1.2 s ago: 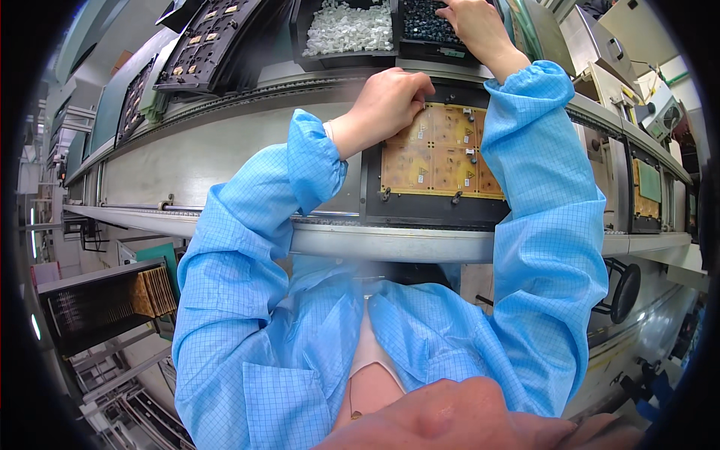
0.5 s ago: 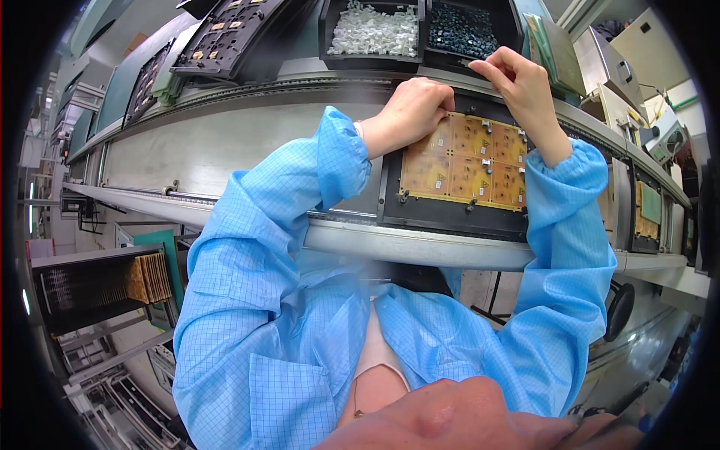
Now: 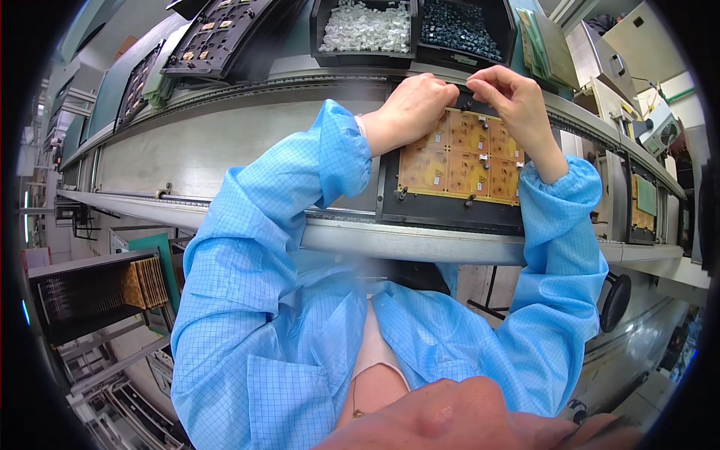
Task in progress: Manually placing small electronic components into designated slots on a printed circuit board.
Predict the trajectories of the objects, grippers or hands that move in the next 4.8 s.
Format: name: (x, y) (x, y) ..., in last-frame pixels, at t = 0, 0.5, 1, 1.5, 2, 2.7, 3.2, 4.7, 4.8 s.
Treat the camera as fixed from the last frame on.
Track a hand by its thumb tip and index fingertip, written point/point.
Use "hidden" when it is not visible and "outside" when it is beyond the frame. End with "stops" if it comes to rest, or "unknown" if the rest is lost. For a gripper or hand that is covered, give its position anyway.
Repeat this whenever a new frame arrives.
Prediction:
small dark capacitor: (466, 84) (478, 96) (449, 110) (439, 115) (443, 116) (433, 112) stops
small white connector: hidden hidden hidden (394, 63) (403, 73) (431, 155) (421, 129) (449, 126) (448, 128)
small dark capacitor: hidden hidden hidden hidden hidden hidden (498, 28) (463, 127) (460, 134)
left hand: (442, 110)/(446, 105) (388, 48)/(388, 44) (377, 35)/(377, 29) (391, 64)/(395, 61) (398, 76)/(401, 71) (420, 159)/(426, 158) (408, 132)/(415, 127) (425, 138)/(425, 135) (426, 139)/(428, 135)
right hand: (475, 82)/(474, 82) (494, 106)/(486, 100) (481, 120)/(472, 114) (475, 121)/(471, 112) (479, 121)/(473, 107) (477, 36)/(475, 30) (505, 30)/(500, 23) (471, 130)/(466, 122) (469, 137)/(463, 129)

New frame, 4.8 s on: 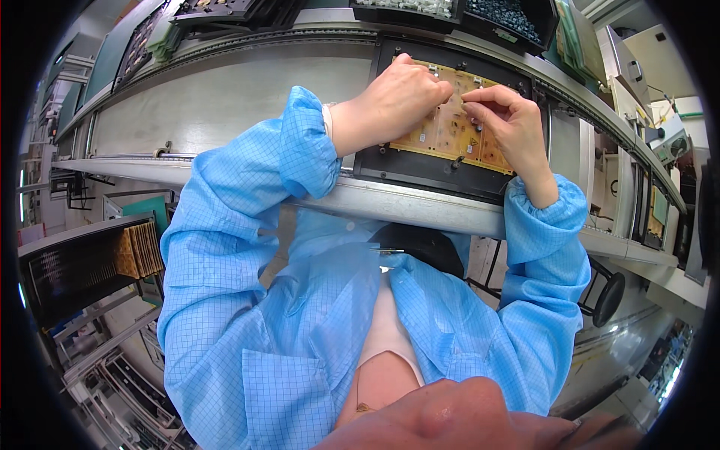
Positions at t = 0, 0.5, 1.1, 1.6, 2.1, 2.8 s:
small white connector: (451, 94) (438, 110) (449, 109) stops
small dark capacitor: (462, 101) (449, 118) stops
left hand: (430, 103)/(431, 100) (431, 107)/(429, 102) (436, 78)/(440, 75) (432, 89)/(439, 85) (390, 128)/(395, 124) (179, 25)/(160, 26)
right hand: (471, 105)/(466, 97) (459, 123)/(453, 115) (467, 119)/(466, 108) (464, 124)/(465, 116) (498, 109)/(492, 101) (523, 103)/(522, 97)

